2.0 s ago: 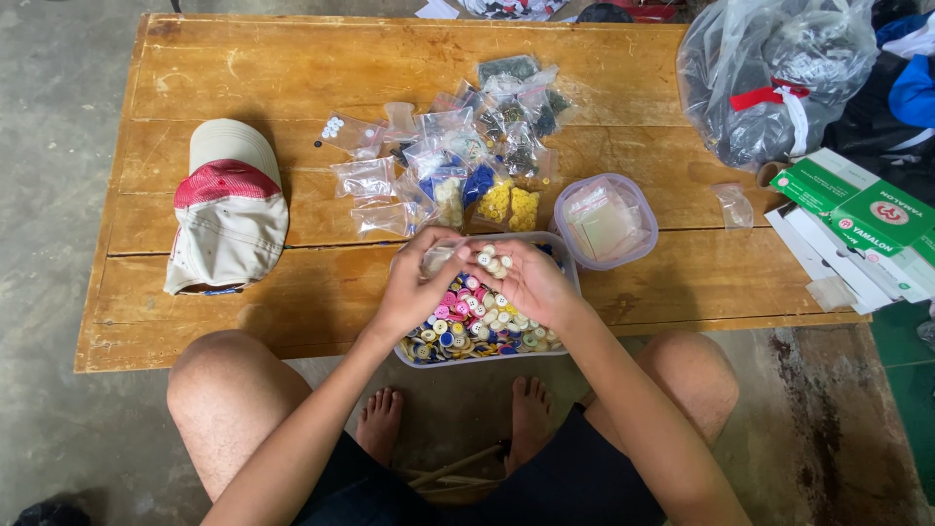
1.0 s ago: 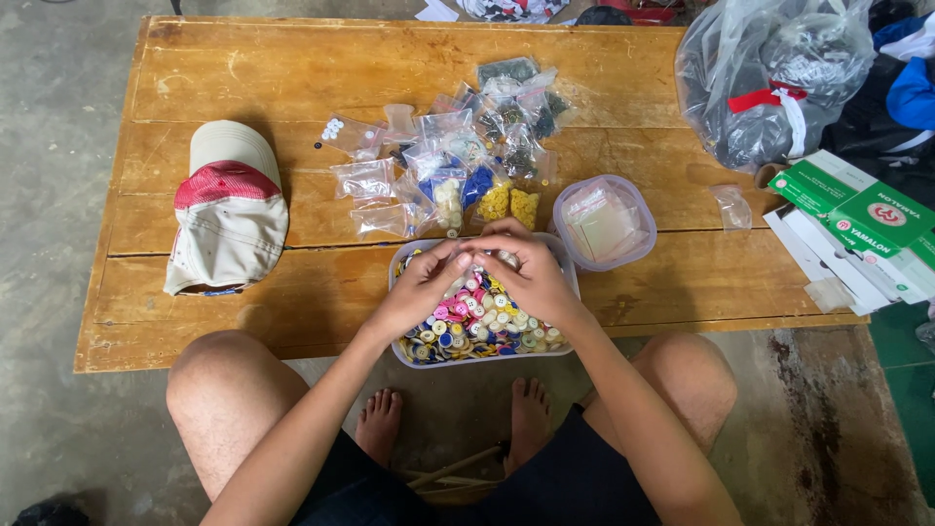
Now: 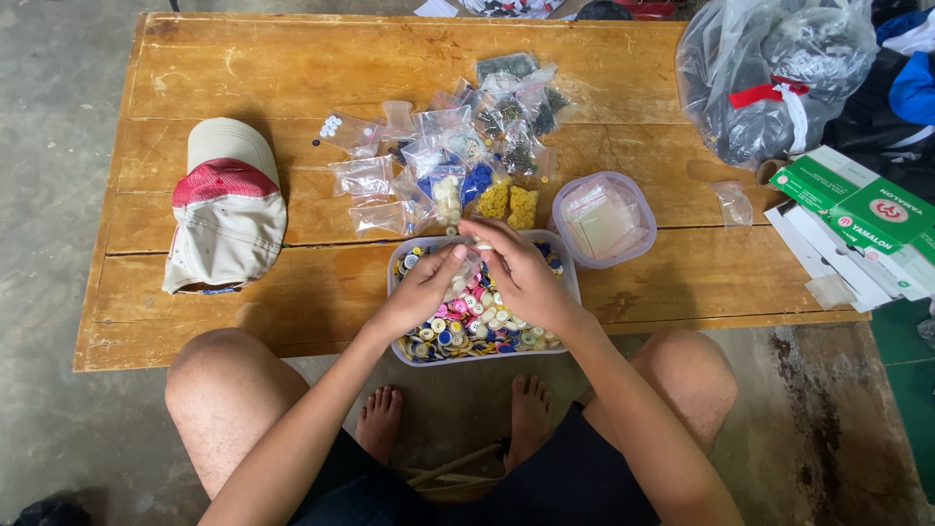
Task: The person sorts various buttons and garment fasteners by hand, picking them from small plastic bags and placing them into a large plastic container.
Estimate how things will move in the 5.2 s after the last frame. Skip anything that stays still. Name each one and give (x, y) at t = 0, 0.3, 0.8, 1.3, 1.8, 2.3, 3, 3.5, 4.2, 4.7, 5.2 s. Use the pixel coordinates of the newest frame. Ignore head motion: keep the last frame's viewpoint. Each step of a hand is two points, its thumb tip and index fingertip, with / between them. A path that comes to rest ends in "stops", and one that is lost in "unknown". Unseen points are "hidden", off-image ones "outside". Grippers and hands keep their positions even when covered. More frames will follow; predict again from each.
small zip bag for white buttons: (463, 272) (463, 273) (464, 271) (465, 270) (467, 268) (459, 264) (463, 255) (462, 253) (461, 257) (459, 264) (478, 181)
left hand: (459, 246)/(488, 264) (456, 247)/(486, 254) (459, 244)/(483, 234) (460, 247)/(483, 232) (464, 250)/(486, 239) (450, 243)/(477, 237) (477, 270)/(483, 250) (477, 257)/(485, 255) (471, 256)/(483, 255) (457, 245)/(467, 243) (441, 248)/(449, 241)
right hand: (491, 252)/(461, 216) (484, 258)/(457, 217) (486, 256)/(458, 215) (489, 263)/(457, 218) (494, 259)/(465, 210) (472, 263)/(477, 257) (483, 244)/(478, 241) (477, 251)/(475, 238) (476, 247)/(479, 220) (473, 247)/(468, 236) (495, 182)/(494, 176)

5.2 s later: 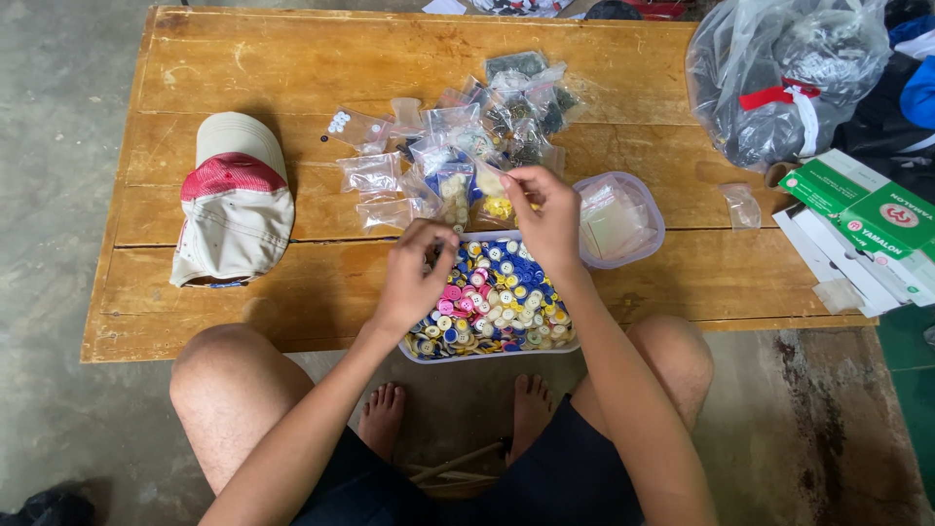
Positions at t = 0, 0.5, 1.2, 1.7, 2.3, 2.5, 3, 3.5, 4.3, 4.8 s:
small zip bag for white buttons: (489, 181) (467, 210) stops
small clear zip bag for blue buttons: hidden hidden hidden (592, 230) (480, 271) (470, 276) (463, 271) (458, 273) (456, 274) (472, 230)
left hand: (451, 247)/(458, 241) (475, 284)/(479, 266) (472, 289)/(479, 271) (482, 278)/(483, 277) (489, 272)/(483, 243) (480, 261)/(480, 261) (439, 230)/(471, 228) (466, 249)/(473, 239) (467, 249)/(479, 256) (454, 238)/(455, 223)
right hand: (505, 182)/(504, 176) (486, 194)/(481, 192) (579, 224)/(599, 229) (574, 239)/(575, 233) (497, 261)/(490, 239) (484, 255)/(486, 237) (489, 243)/(486, 234) (480, 245)/(475, 237) (469, 260)/(465, 261) (502, 235)/(492, 212)

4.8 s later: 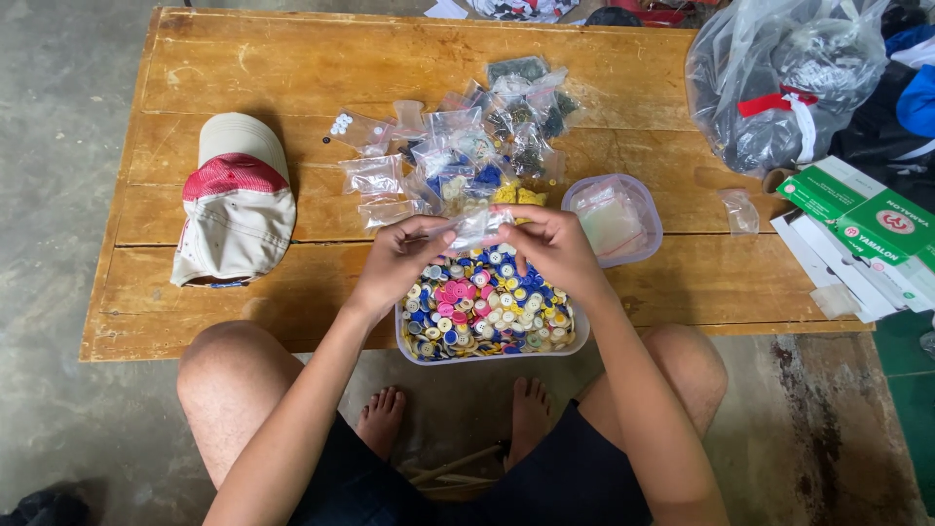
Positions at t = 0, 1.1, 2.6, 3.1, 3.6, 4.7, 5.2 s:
small clear zip bag for blue buttons: (475, 229) (475, 210) (472, 218) (456, 266) (446, 250) (449, 242) (446, 250)
left hand: (456, 237)/(457, 222) (446, 225)/(449, 226) (437, 221)/(442, 236) (478, 263)/(484, 253) (464, 251)/(466, 253) (451, 229)/(467, 249) (470, 265)/(472, 233)
right hand: (505, 234)/(495, 211) (516, 220)/(506, 195) (512, 214)/(503, 193) (475, 265)/(458, 256) (490, 283)/(486, 251) (482, 274)/(478, 245) (484, 270)/(470, 247)

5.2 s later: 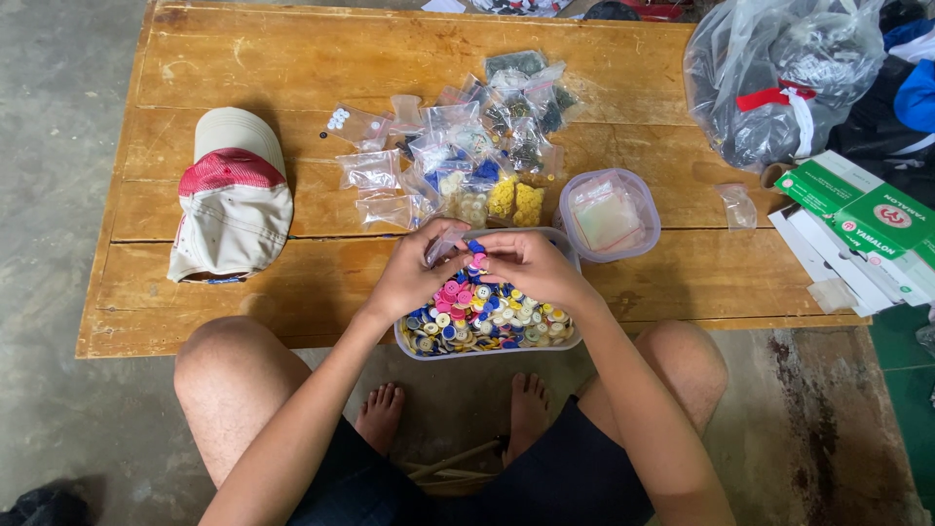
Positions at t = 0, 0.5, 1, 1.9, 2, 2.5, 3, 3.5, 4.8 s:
small clear zip bag for blue buttons: (444, 245) (442, 244) (437, 244) (457, 258) (457, 258) (460, 258) (459, 259) (440, 237) (434, 239)
left hand: (469, 261)/(470, 228) (467, 255)/(469, 229) (466, 259)/(465, 230) (478, 281)/(473, 241) (475, 283)/(470, 242) (478, 277)/(468, 239) (484, 277)/(473, 239) (436, 207)/(457, 208) (471, 243)/(434, 225)
right hand: (483, 266)/(469, 242) (489, 258)/(474, 243) (488, 253)/(475, 238) (488, 253)/(477, 240) (486, 259)/(473, 245) (488, 262)/(466, 223) (486, 263)/(471, 212) (497, 246)/(480, 230) (511, 291)/(509, 282)

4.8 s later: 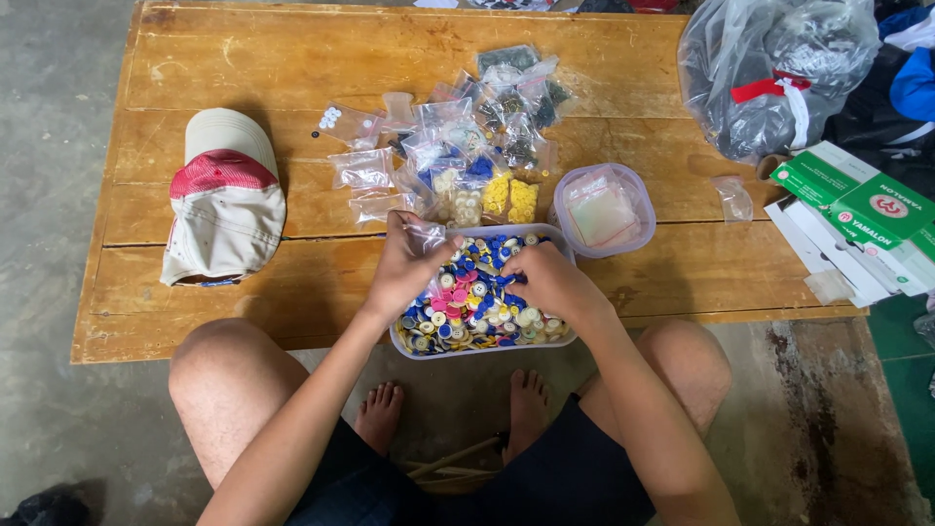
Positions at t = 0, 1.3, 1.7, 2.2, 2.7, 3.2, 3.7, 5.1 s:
small clear zip bag for blue buttons: (425, 238) (437, 249) (430, 245) (431, 249) (435, 248) (435, 251) (457, 265) (457, 266)
small bunch of blue buttons: (507, 278) (474, 253) (473, 249) (475, 251) (481, 244) (481, 247) (479, 246) (469, 252)
left hand: (462, 241)/(425, 225) (471, 266)/(464, 243) (464, 255)/(456, 231) (462, 262)/(450, 243) (467, 261)/(456, 239) (470, 262)/(459, 241) (478, 285)/(470, 237) (475, 281)/(461, 246)
right hand: (505, 289)/(503, 279) (478, 261)/(468, 245) (478, 255)/(469, 240) (477, 258)/(468, 242) (482, 251)/(473, 234) (480, 254)/(472, 236) (479, 252)/(471, 234) (474, 259)/(452, 225)

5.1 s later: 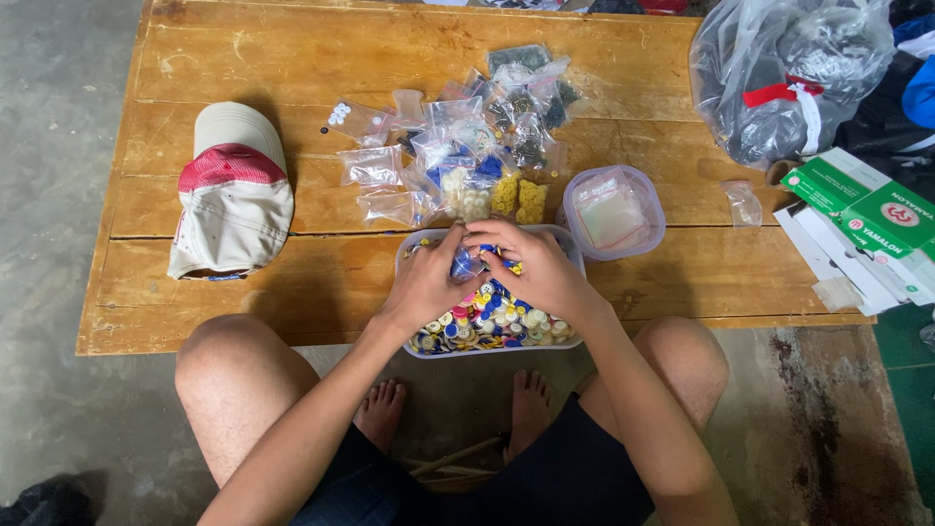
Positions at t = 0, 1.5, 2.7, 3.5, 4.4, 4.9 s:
small clear zip bag for blue buttons: (466, 264) (436, 235) (444, 239) (439, 238) (436, 239) (443, 243)
left hand: (485, 280)/(471, 244) (463, 228)/(448, 225) (478, 242)/(472, 245) (472, 249)/(468, 249) (470, 245)/(467, 251) (477, 248)/(474, 249)
right hand: (485, 258)/(464, 224) (513, 237)/(499, 228) (490, 257)/(480, 245) (476, 257)/(480, 239) (475, 255)/(480, 243) (478, 264)/(487, 251)

